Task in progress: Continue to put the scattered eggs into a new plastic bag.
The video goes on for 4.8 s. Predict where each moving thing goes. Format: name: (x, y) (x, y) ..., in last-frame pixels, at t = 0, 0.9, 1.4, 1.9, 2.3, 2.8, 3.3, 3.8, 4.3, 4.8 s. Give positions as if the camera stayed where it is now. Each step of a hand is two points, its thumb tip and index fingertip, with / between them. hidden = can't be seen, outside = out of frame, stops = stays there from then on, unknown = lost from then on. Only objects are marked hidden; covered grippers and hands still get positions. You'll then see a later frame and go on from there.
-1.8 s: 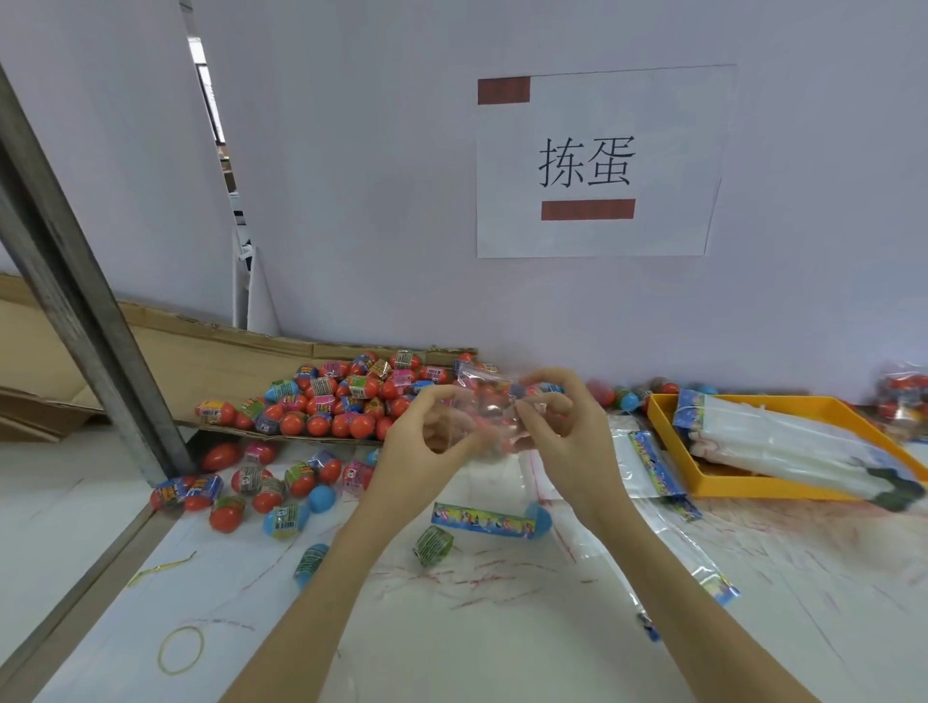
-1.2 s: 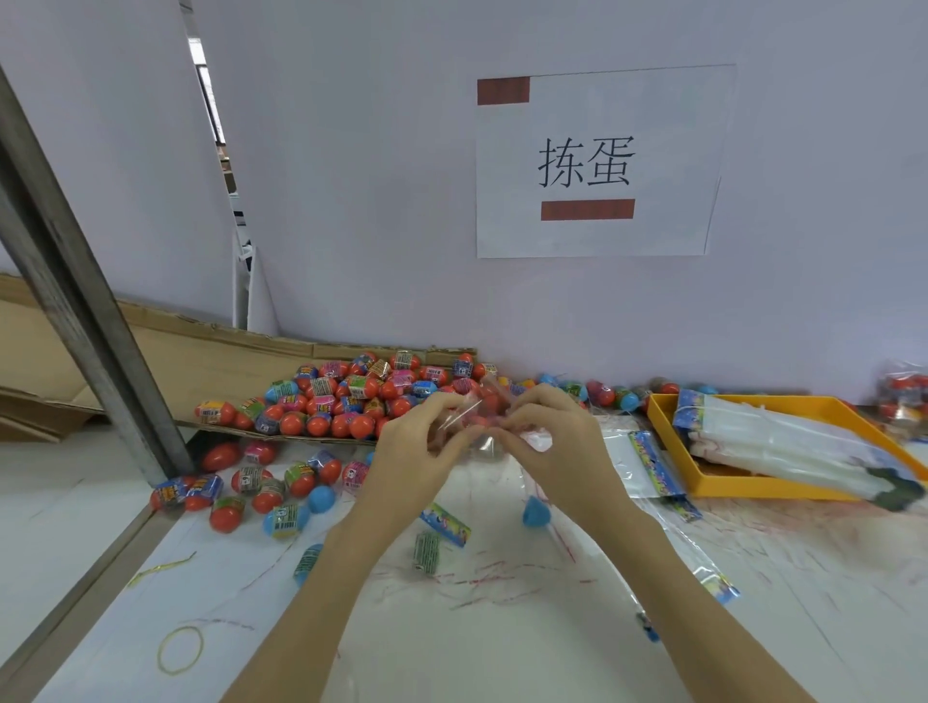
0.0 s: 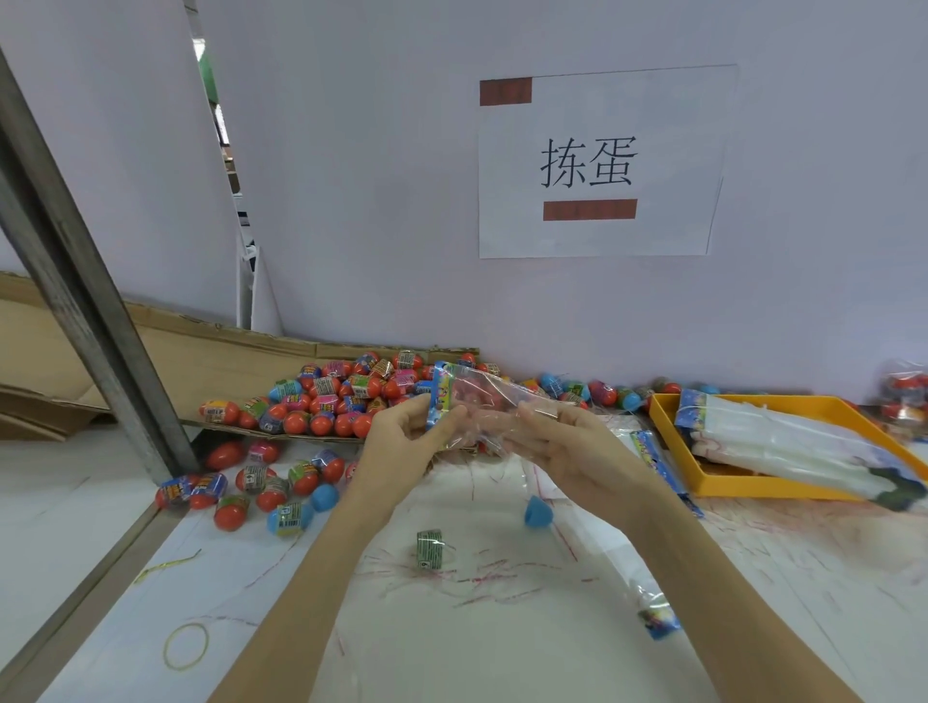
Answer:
clear plastic bag with colorful header: (486, 406) (475, 446) (442, 430) (444, 418) (464, 434) (467, 450) (459, 466) (453, 482) (471, 450) (472, 457)
red egg with green wrapper: hidden hidden hidden (518, 430) (527, 375) (491, 401) (456, 430) (448, 445) (458, 437) (451, 445)
left hand: (462, 410)/(466, 402) (452, 444)/(469, 409) (443, 419)/(432, 414) (451, 430)/(442, 421) (487, 447)/(477, 424) (489, 430)/(488, 408) (486, 433)/(482, 421) (482, 445)/(480, 434) (505, 456)/(488, 415) (488, 443)/(491, 426)
right hand: (512, 400)/(485, 403) (466, 445)/(445, 443) (498, 445)/(493, 429) (501, 431)/(505, 393) (526, 379)/(535, 365) (500, 406)/(500, 382) (487, 418)/(480, 396) (470, 428)/(453, 436) (494, 417)/(479, 413) (484, 419)/(470, 419)

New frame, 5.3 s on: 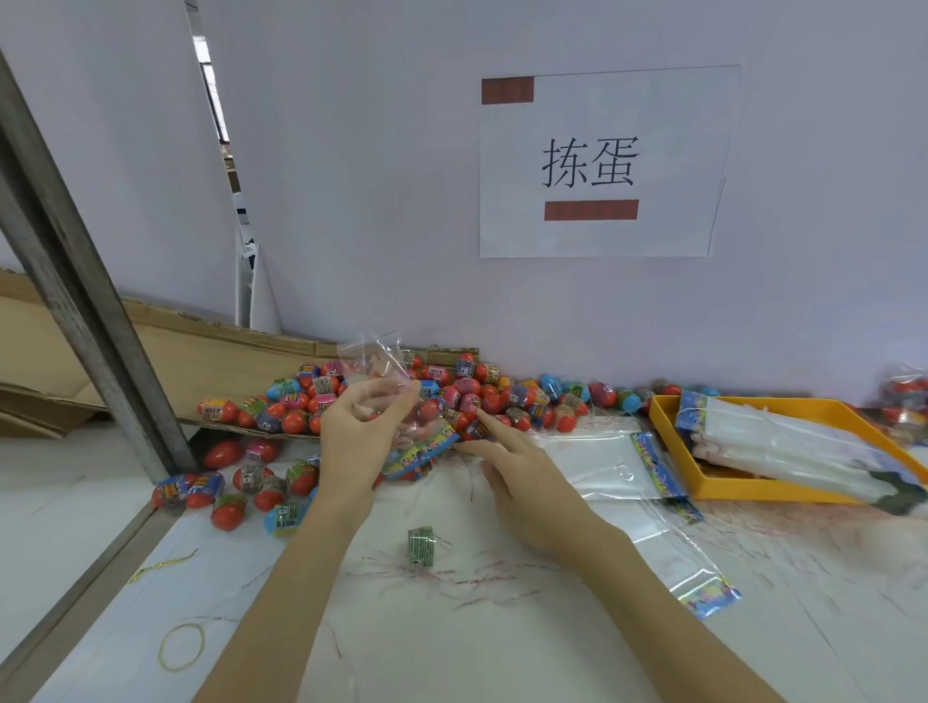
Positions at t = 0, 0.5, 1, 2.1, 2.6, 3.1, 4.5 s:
clear plastic bag with colorful header: (402, 409) (433, 426) (457, 428) (443, 476) (462, 417) (461, 413) (475, 416)
red egg with green wrapper: (423, 416) (418, 425) (435, 425) hidden (464, 406) (461, 400) (488, 404)
red egg with blue wrapper: hidden hidden (509, 423) (454, 465) (474, 432) (468, 426) (495, 433)
left hand: (416, 385)/(404, 383) (467, 421)/(442, 396) (466, 441)/(455, 414) (475, 425)/(474, 419) (451, 403)/(460, 404) (465, 412)/(473, 406) (472, 416)/(444, 371)
right hand: (489, 461)/(459, 438) (492, 451)/(478, 433) (504, 437)/(504, 403) (467, 452)/(459, 437) (487, 419)/(495, 417) (477, 431)/(485, 416) (527, 403)/(512, 395)

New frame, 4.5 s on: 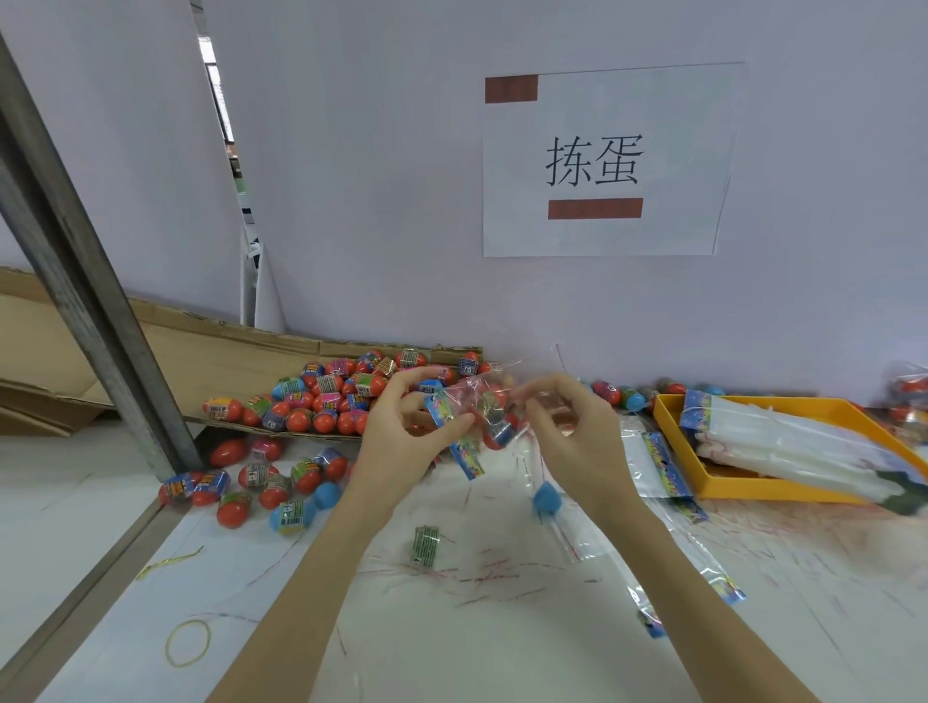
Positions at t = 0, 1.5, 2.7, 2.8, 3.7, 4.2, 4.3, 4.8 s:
clear plastic bag with colorful header: (478, 415) (387, 404) (455, 443) (456, 440) (470, 428) (410, 421) (407, 421) (437, 430)
red egg with blue wrapper: (499, 432) (409, 458) (460, 465) (458, 465) (442, 459) (434, 457) (438, 455) (453, 462)
red egg with gold wrapper: hidden (455, 429) (471, 413) (467, 420) (456, 440) (430, 434) (427, 431) hidden
left hand: (475, 415)/(447, 370) (408, 371)/(382, 377) (482, 431)/(465, 402) (484, 432)/(465, 405) (496, 448)/(479, 409) (427, 392)/(410, 393) (423, 389)/(410, 391) (461, 411)/(441, 408)
right hand: (531, 402)/(515, 393) (441, 464)/(432, 430) (486, 416)/(474, 395) (487, 418)/(472, 402) (479, 427)/(464, 410) (484, 449)/(477, 430) (476, 448)/(475, 426) (488, 447)/(483, 434)

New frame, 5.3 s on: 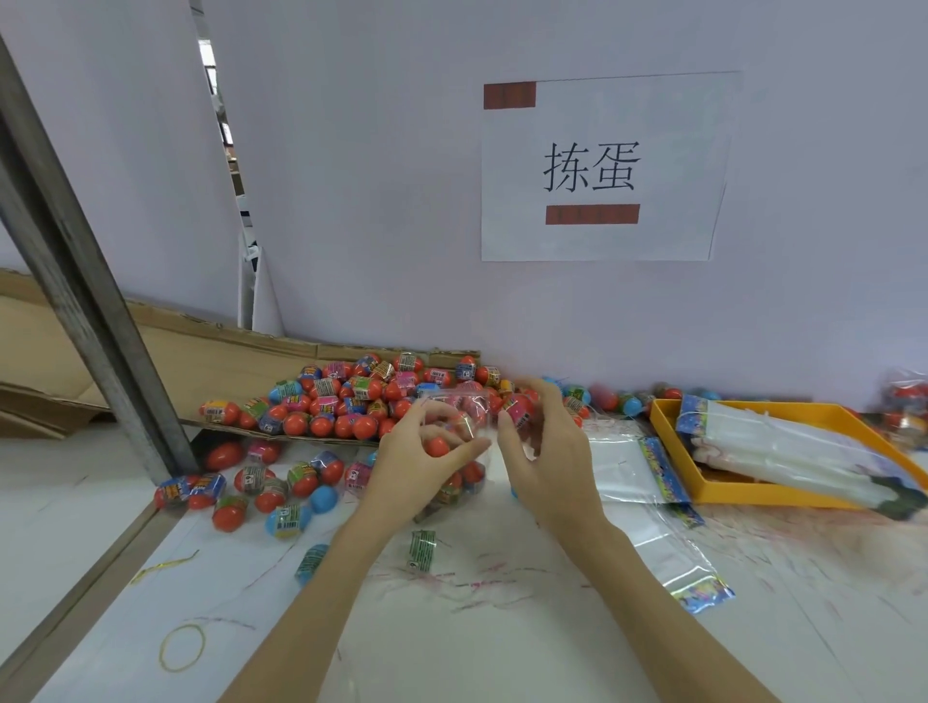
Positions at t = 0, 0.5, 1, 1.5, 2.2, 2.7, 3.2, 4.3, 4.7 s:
clear plastic bag with colorful header: (455, 452) (464, 443) (461, 440) (466, 449) (459, 448) (455, 432) (450, 429) (485, 448) (474, 449)
red egg with green wrapper: hidden hidden hidden hidden hidden hidden hidden (482, 475) (460, 477)
red egg with blue wrapper: (470, 477) (471, 476) (472, 476) (473, 475) (470, 458) (453, 453) (435, 451) (507, 476) (488, 475)
red egg with pink wrapper: (513, 410) (482, 411) (483, 418) (499, 399) (503, 405) (499, 404) (483, 420) (499, 444) (482, 446)
left hand: (491, 440)/(460, 414) (501, 470)/(478, 411) (494, 465)/(467, 420) (472, 419)/(473, 414) (458, 429)/(472, 414) (451, 421)/(454, 404) (447, 398)/(456, 404) (460, 416)/(458, 398) (457, 414)/(458, 405)
right hand: (503, 415)/(511, 385) (483, 423)/(483, 379) (496, 426)/(482, 399) (514, 405)/(507, 383) (513, 408)/(504, 389) (504, 410)/(499, 385) (481, 424)/(487, 406) (516, 419)/(506, 424) (494, 425)/(495, 417)

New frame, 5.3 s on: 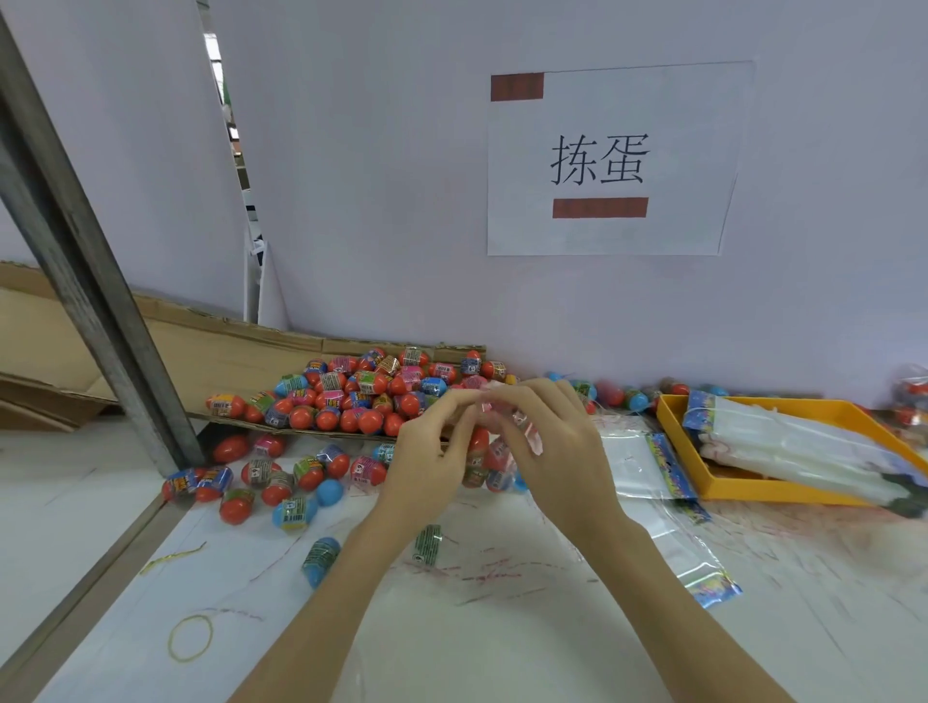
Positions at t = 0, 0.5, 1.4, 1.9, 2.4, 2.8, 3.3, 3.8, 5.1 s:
clear plastic bag with colorful header: (486, 452) (493, 459) (485, 457) (479, 458) (485, 461) (445, 437) (467, 442) (480, 443) (484, 456)
red egg with green wrapper: (473, 473) hidden hidden (461, 475) (470, 487) (431, 465) (453, 474) (466, 474) (473, 482)
red egg with blue wrapper: (499, 477) (496, 482) (491, 484) (487, 483) (498, 488) (460, 465) (483, 473) (494, 476) (500, 485)
red egg with gold wrapper: hidden hidden hidden hidden hidden (429, 433) (452, 445) (465, 444) (463, 457)
red egg with pink wrapper: (497, 454) (499, 457) (492, 459) (490, 454) (497, 461) (459, 429) (482, 440) (494, 440) (497, 451)
left hand: (471, 411)/(492, 398) (477, 414)/(489, 402) (466, 423)/(483, 411) (458, 425)/(476, 411) (471, 418)/(488, 411) (409, 386)/(429, 379) (428, 394)/(444, 392) (448, 398)/(455, 396) (436, 423)/(447, 413)
right hand: (502, 412)/(498, 393) (508, 413)/(506, 397) (504, 410)/(500, 400) (499, 419)/(500, 407) (516, 417)/(518, 412) (587, 401)/(593, 398) (585, 417)/(555, 439) (514, 413)/(508, 409) (532, 423)/(519, 412)

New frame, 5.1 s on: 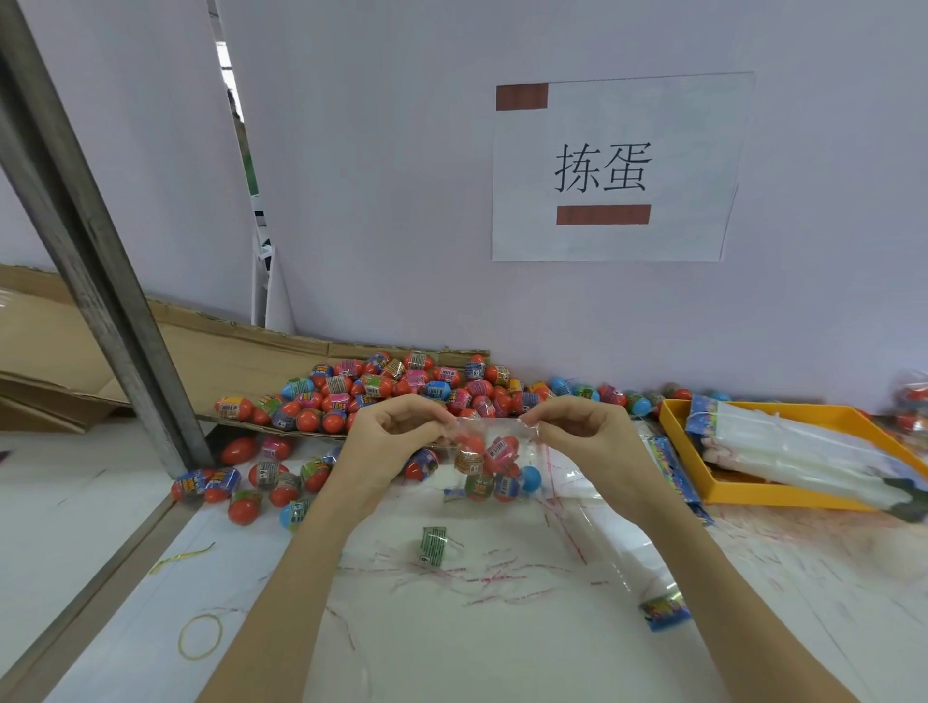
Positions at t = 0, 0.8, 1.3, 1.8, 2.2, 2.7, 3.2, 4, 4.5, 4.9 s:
clear plastic bag with colorful header: (489, 458) (489, 456) (479, 459) (484, 436) (495, 438) (500, 447) (489, 424) (500, 432) (485, 450) (487, 437)
red egg with green wrapper: (478, 484) (479, 481) (469, 485) (500, 465) (517, 460) (524, 465) (507, 437) (513, 429) (488, 436) (480, 429)
red egg with blue wrapper: (505, 487) (503, 484) (496, 485) (508, 435) (521, 430) (523, 436) (497, 409) (483, 434) (488, 469) (478, 459)
red egg with gold wrapper: (468, 459) (470, 455) (458, 460) (466, 457) (481, 463) (490, 475) (477, 452) (522, 462) (516, 427) (514, 424)
red egg with pink wrapper: (502, 454) (501, 450) (487, 456) (477, 424) (484, 430) (487, 443) (467, 423) (490, 467) (528, 463) (518, 458)
left hand: (441, 425)/(452, 416) (455, 432)/(458, 415) (478, 424)/(477, 403) (455, 402)/(456, 397) (466, 411)/(467, 409) (476, 418)/(475, 423) (445, 402)/(441, 412) (468, 409)/(468, 421) (465, 388)/(469, 424) (444, 386)/(443, 419)
right hand: (537, 426)/(524, 415) (529, 428)/(521, 416) (508, 428)/(508, 395) (516, 415)/(509, 413) (531, 397)/(529, 400) (529, 400)/(527, 402) (524, 404)/(515, 417) (533, 402)/(515, 407) (511, 412)/(498, 427) (537, 396)/(502, 403)

